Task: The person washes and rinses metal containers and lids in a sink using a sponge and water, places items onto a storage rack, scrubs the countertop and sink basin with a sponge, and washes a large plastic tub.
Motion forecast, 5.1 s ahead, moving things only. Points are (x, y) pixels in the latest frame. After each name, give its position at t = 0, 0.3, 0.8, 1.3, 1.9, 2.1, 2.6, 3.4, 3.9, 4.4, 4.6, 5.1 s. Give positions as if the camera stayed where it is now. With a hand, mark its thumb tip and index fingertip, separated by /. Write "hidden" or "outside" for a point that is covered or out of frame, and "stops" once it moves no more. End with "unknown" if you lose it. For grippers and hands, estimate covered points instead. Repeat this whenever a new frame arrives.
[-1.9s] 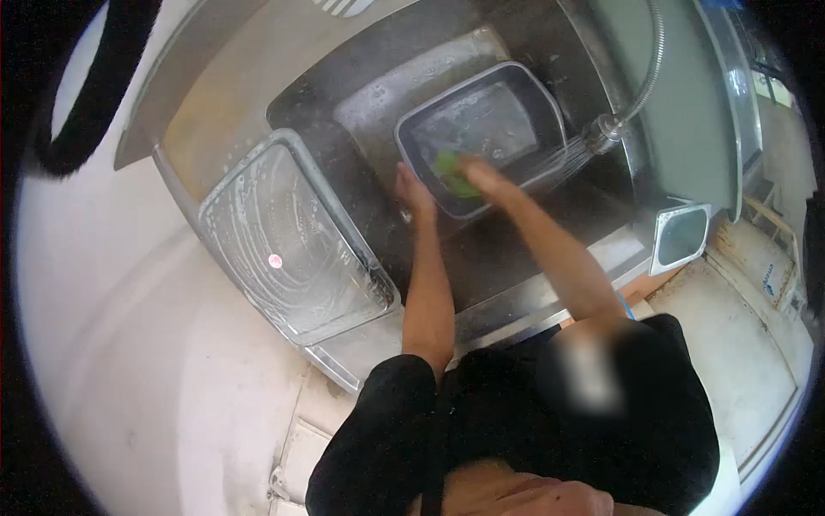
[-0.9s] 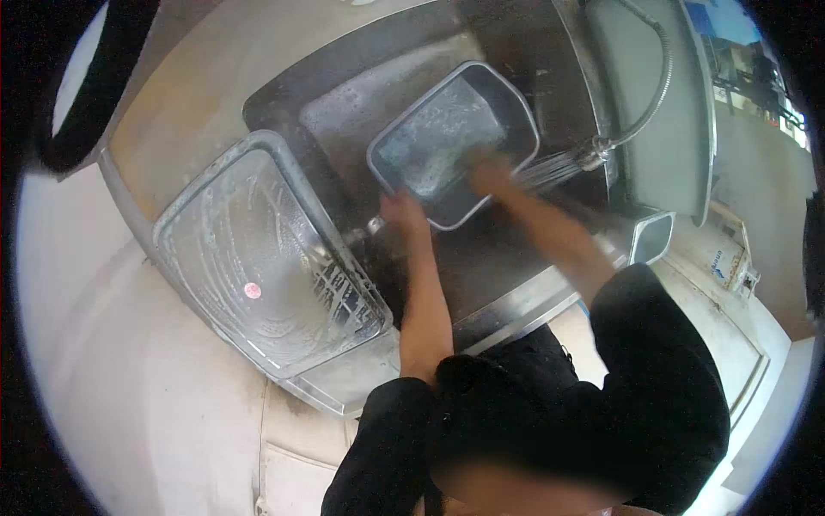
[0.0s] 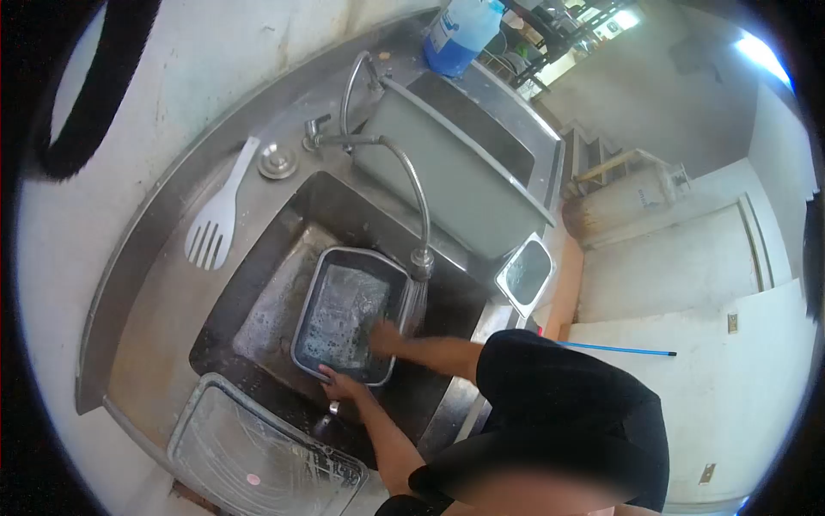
green scouring sponge: (371, 330) (315, 364) (345, 358) (372, 351) (387, 345) (370, 351) (323, 364) (337, 314) (330, 354) (351, 337) (394, 325) (530, 268)
left hand: (323, 366)/(325, 376) (334, 375)/(340, 383) (321, 361)/(319, 377) (324, 355)/(336, 363) (323, 371)/(320, 382) (323, 383)/(343, 368) (350, 373)/(344, 379) (363, 380)/(358, 383) (359, 377)/(353, 383) (347, 375)/(332, 378) (353, 328)/(341, 321) (409, 271)/(397, 271)
right hand: (376, 347)/(376, 340) (339, 393)/(338, 391) (347, 381)/(346, 379) (374, 363)/(370, 359) (380, 355)/(375, 348) (353, 376)/(351, 369) (351, 376)/(348, 370) (340, 319)/(339, 296) (343, 353)/(326, 349) (361, 338)/(358, 327) (407, 326)/(398, 322) (557, 257)/(549, 250)

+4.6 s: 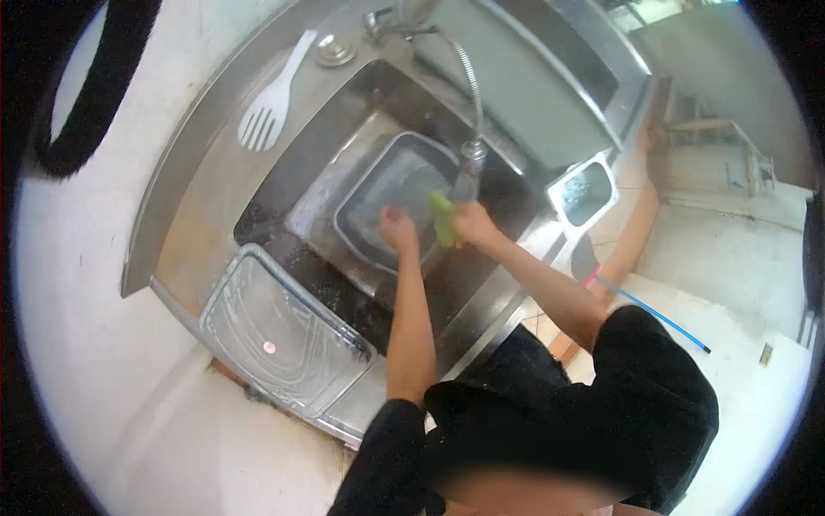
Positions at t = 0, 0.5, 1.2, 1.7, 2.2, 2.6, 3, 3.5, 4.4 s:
green scouring sponge: (442, 218) (589, 191) (578, 193) stops
flexible metal faucet hose with spray head: (468, 72) (466, 76) (404, 87) (444, 86) stops
left hand: (400, 214)/(390, 206) (467, 166)/(455, 165) (405, 173)/(408, 174) (427, 203)/(443, 197) (463, 200)/(472, 191) (465, 202)/(474, 185) (423, 187)/(432, 175) (428, 189)/(436, 178) (462, 195)/(472, 183)
right hand: (450, 219)/(443, 215) (616, 185)/(611, 176) (395, 192)/(388, 200) (446, 196)/(427, 193) (450, 204)/(442, 204) (457, 191)/(435, 191) (441, 174)/(429, 169) (429, 179)/(424, 176) (493, 185)/(467, 184)

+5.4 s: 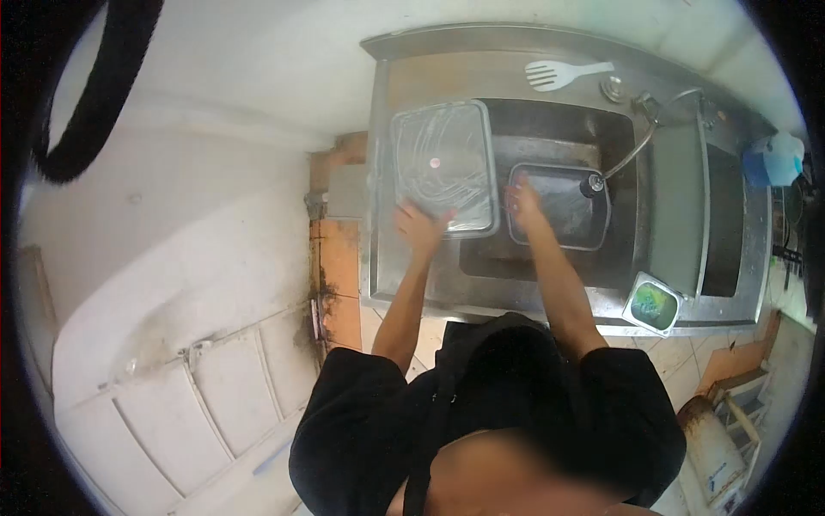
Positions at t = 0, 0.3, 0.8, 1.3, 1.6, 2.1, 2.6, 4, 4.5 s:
metal lid with pink sticker: (442, 169) (480, 181) (544, 181) (569, 196) (570, 194) (575, 192) (566, 188) (534, 211) (527, 198)
flexible metal faucet hose with spray head: (633, 152) (633, 152) (647, 165) (641, 146) (632, 136) (642, 134) (631, 151) (644, 136) (645, 156)
left hand: (447, 209)/(398, 202) (462, 197)/(429, 190) (528, 162)/(524, 161) (543, 174)/(548, 177) (541, 172)/(548, 175) (545, 171)/(551, 175) (543, 167)/(548, 169) (504, 175)/(507, 189) (484, 162)/(487, 166)
right hand: (526, 175)/(517, 182) (546, 203)/(539, 209) (604, 199)/(601, 190) (583, 186)/(588, 172) (569, 175)/(569, 167) (580, 148)/(584, 138) (609, 181)/(585, 164) (583, 163)/(586, 153) (581, 191)/(583, 181)

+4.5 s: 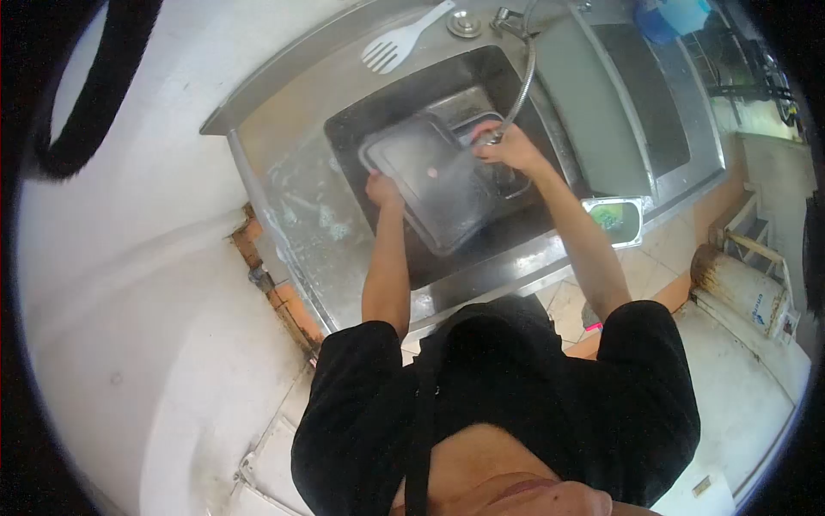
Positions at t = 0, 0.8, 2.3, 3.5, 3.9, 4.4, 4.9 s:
metal lid with pink sticker: (432, 181) (439, 165) (471, 182) (476, 179) (469, 174) (430, 158) (449, 176)
left hand: (372, 172)/(378, 172) (368, 175)/(385, 172) (444, 162)/(462, 162) (446, 206)/(455, 208) (451, 206)/(451, 200) (418, 210)/(415, 187) (419, 219)/(423, 199)
right hand: (474, 159)/(473, 146) (506, 153)/(503, 139) (476, 171)/(462, 160) (478, 170)/(474, 154) (504, 173)/(498, 159) (501, 169)/(496, 156) (463, 136)/(461, 121)

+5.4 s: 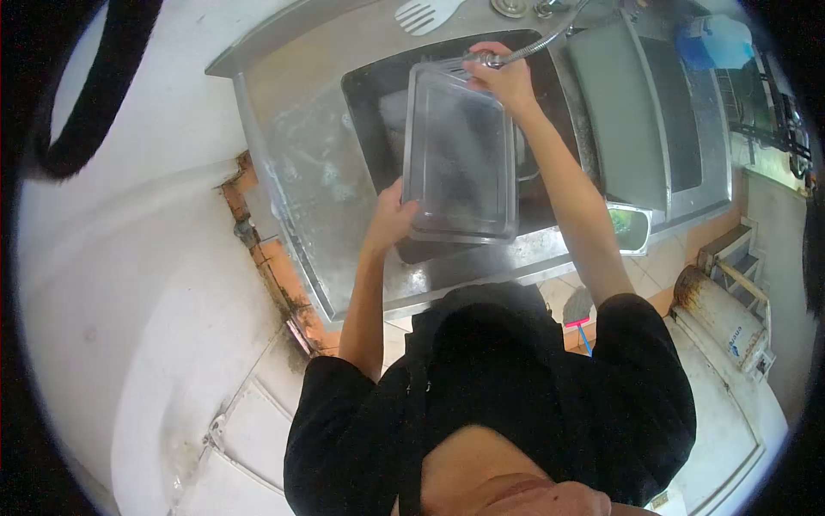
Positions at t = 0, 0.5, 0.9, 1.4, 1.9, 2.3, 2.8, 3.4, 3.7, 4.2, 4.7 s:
metal lid with pink sticker: (460, 154) (443, 137) (449, 149) (496, 175) (462, 132) (481, 134) (498, 135) (500, 101) (465, 148) (460, 208) (412, 178)
flexible metal faucet hose with spray head: (541, 44) (553, 75) (566, 89) (573, 88) (568, 93) (569, 81) (560, 37) (578, 23) (589, 40) (567, 41) (561, 80)
left hand: (414, 201)/(421, 176) (396, 209)/(396, 160) (413, 203)/(412, 182) (522, 138)/(523, 141) (412, 149)/(413, 154) (432, 112)/(432, 130) (500, 108)/(486, 110) (444, 97)/(435, 107) (328, 154)/(352, 160) (338, 200)/(352, 193) (261, 335)/(271, 289)
right hand: (468, 74)/(470, 61) (497, 133)/(495, 121) (505, 178)/(506, 162) (523, 208)/(523, 199) (530, 140)/(518, 132) (518, 147)/(512, 118) (526, 84)/(526, 62) (552, 64)/(544, 45) (556, 72)/(557, 51) (541, 83)/(533, 53) (512, 139)/(515, 139)

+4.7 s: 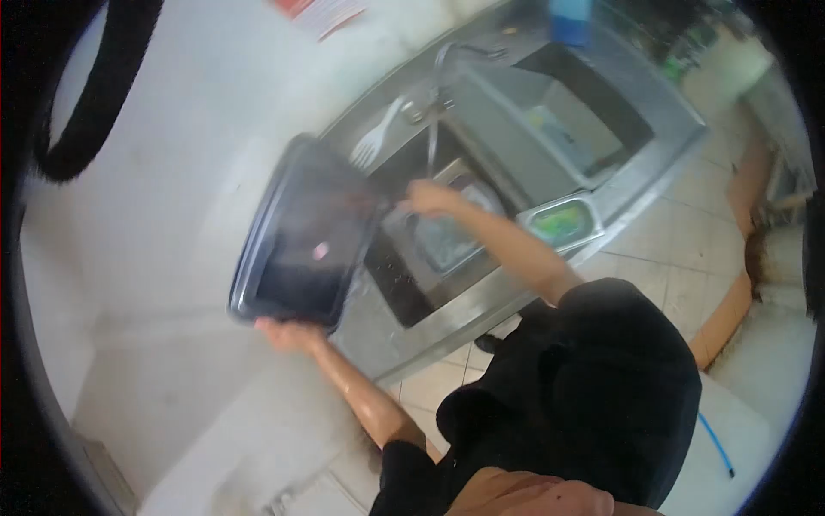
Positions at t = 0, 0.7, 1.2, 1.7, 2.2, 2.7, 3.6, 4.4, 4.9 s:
deep rectangular metal pan: (451, 232) (451, 232) (451, 232) (451, 232) (451, 232) (451, 232) (451, 232) (459, 228) (426, 225)
metal lid with pink sticker: (309, 237) (443, 59) (728, 75) hidden hidden hidden hidden hidden hidden
flexible metal faucet hose with spray head: (432, 148) (442, 159) (442, 159) (442, 159) (442, 159) (442, 159) (442, 159) (419, 152) (403, 151)
left hand: (260, 321)/(270, 303) (417, 203)/(408, 157) (704, 113)/(700, 95) (701, 60)/(701, 68) (691, 77)/(684, 91) (696, 65)/(685, 77) (521, 264)/(509, 271) (422, 252)/(414, 251) (415, 221)/(409, 221)
right hand: (404, 205)/(416, 205) (711, 103)/(690, 92) (753, 142)/(740, 131) unknown

